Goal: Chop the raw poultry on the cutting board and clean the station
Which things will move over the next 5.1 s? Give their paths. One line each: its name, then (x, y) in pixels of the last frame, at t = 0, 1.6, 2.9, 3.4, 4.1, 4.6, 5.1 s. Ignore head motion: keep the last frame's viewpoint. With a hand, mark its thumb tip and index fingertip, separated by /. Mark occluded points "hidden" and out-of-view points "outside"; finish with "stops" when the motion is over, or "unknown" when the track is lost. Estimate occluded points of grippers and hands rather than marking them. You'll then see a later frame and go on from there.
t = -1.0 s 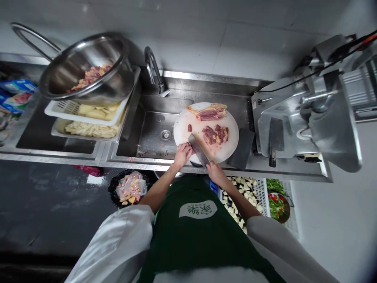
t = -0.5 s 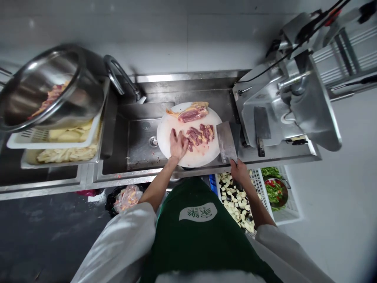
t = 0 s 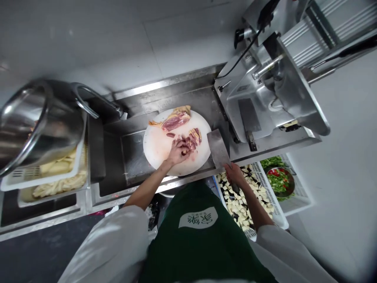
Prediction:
steel cleaver: (219, 150) (175, 156) (15, 117) (213, 149) (214, 143) (201, 143) (201, 144)
pile of chopped poultry: (190, 142) (162, 141) (8, 139) hidden hidden hidden hidden
red slab of raw poultry: (176, 121) (176, 121) hidden (174, 121) (184, 135) (170, 149) (170, 151)
left hand: (191, 150)/(191, 149) (165, 138)/(163, 132) outside (164, 124)/(167, 120) (184, 138)/(184, 136) (169, 146)/(165, 144) unknown
right hand: (223, 164)/(226, 168) (168, 162)/(173, 164) (65, 130)/(81, 124) (222, 166)/(223, 169) (223, 160)/(224, 163) (212, 156)/(212, 158) (212, 156)/(213, 158)

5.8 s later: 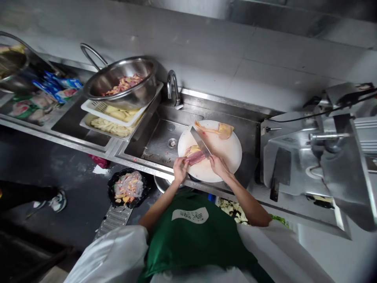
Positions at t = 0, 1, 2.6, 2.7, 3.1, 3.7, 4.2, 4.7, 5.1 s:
steel cleaver: (201, 143) (197, 147) (192, 152) (192, 151) (193, 149) (212, 155) (208, 140) (197, 137) (194, 139)
left hand: (187, 160)/(188, 160) (193, 161)/(193, 158) (189, 161)/(190, 160) (191, 161)/(192, 159) (190, 162)/(191, 160) (195, 163)/(192, 160) (189, 160)/(187, 156) (164, 169)/(163, 170) (156, 173)/(156, 173)
right hand: (210, 157)/(210, 159) (205, 162)/(205, 162) (200, 163)/(200, 162) unknown

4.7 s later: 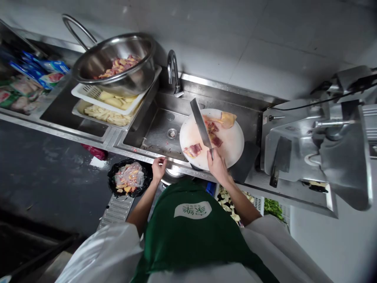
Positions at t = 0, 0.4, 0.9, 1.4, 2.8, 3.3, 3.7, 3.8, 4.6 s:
steel cleaver: (201, 125) (198, 128) (197, 118) (189, 135) (238, 164) (204, 150) (218, 146) (216, 141) (215, 138)
red slab of raw poultry: (193, 150) (193, 150) (193, 150) (193, 150) (219, 133) (205, 107) (195, 141) (191, 146) (192, 141)
left hand: (167, 159)/(166, 160) (159, 163)/(159, 163) (156, 165)/(156, 166) (150, 164)/(151, 165) (221, 137)/(215, 135) (199, 92)/(193, 90) (192, 135)/(187, 138) (182, 144)/(177, 147) (192, 142)/(188, 141)
right hand: (206, 154)/(207, 153) (202, 156)/(204, 156) (204, 152)/(205, 152) (204, 153)/(206, 154) (242, 186)/(242, 192) (213, 165)/(213, 168) (225, 164)/(224, 168) (222, 159)/(223, 161) (219, 154)/(220, 157)

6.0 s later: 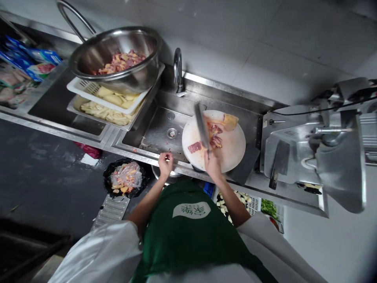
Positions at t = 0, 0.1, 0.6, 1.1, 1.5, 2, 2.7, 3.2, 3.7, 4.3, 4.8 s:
steel cleaver: (201, 127) (197, 139) (195, 138) (211, 140) (254, 162) (213, 166) (215, 150) (230, 111) (207, 142) (198, 143) (205, 145)
red slab of raw poultry: (196, 147) (196, 147) (196, 147) (196, 147) (215, 139) (216, 139) (203, 149) (200, 149) (200, 151) (197, 152) (201, 155)
left hand: (171, 155)/(172, 156) (166, 158)/(167, 159) (156, 166)/(156, 167) (195, 152)/(197, 151) (213, 133)/(216, 129) (212, 131)/(211, 127) (202, 146)/(197, 147) (169, 152)/(169, 154) (199, 153)/(201, 152) (192, 157)/(193, 154) (198, 157)/(200, 154)
right hand: (207, 152)/(208, 153) (203, 155)/(205, 156) (202, 156)/(203, 157) (215, 157)/(216, 163) (246, 181)/(245, 189) (223, 187)/(222, 189) (220, 168)/(221, 171) (214, 153)/(216, 152) (212, 158)/(212, 157) (206, 161)/(207, 161) (214, 163)/(213, 168)

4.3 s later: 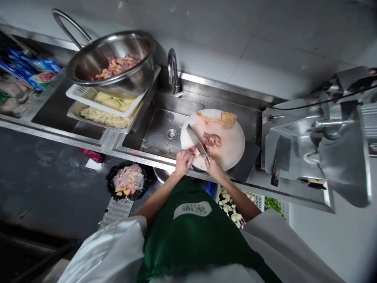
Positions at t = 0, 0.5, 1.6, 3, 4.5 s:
steel cleaver: (197, 142) (204, 144) (197, 150) (203, 124) (195, 151)
red slab of raw poultry: (195, 152) (200, 155) (190, 163) (197, 149) (197, 149)
left hand: (192, 156)/(193, 154) (197, 156)/(199, 154) (186, 159)/(187, 159) (164, 164)/(166, 165) (190, 163)/(192, 162)
right hand: (205, 160)/(206, 161) (214, 163)/(213, 167) (205, 165)/(207, 169) (212, 154)/(212, 149) (205, 168)/(204, 168)

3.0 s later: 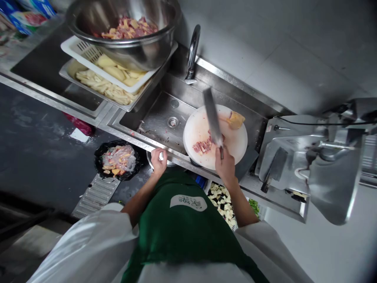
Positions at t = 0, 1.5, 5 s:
steel cleaver: (213, 119) (197, 145) (223, 174)
red slab of raw poultry: (203, 146) (203, 146) (98, 3)
left hand: (164, 151)/(165, 153) (190, 155)/(192, 155) (135, 9)/(126, 5)
right hand: (216, 151)/(216, 147) (204, 163)/(203, 163) (210, 188)/(210, 195)

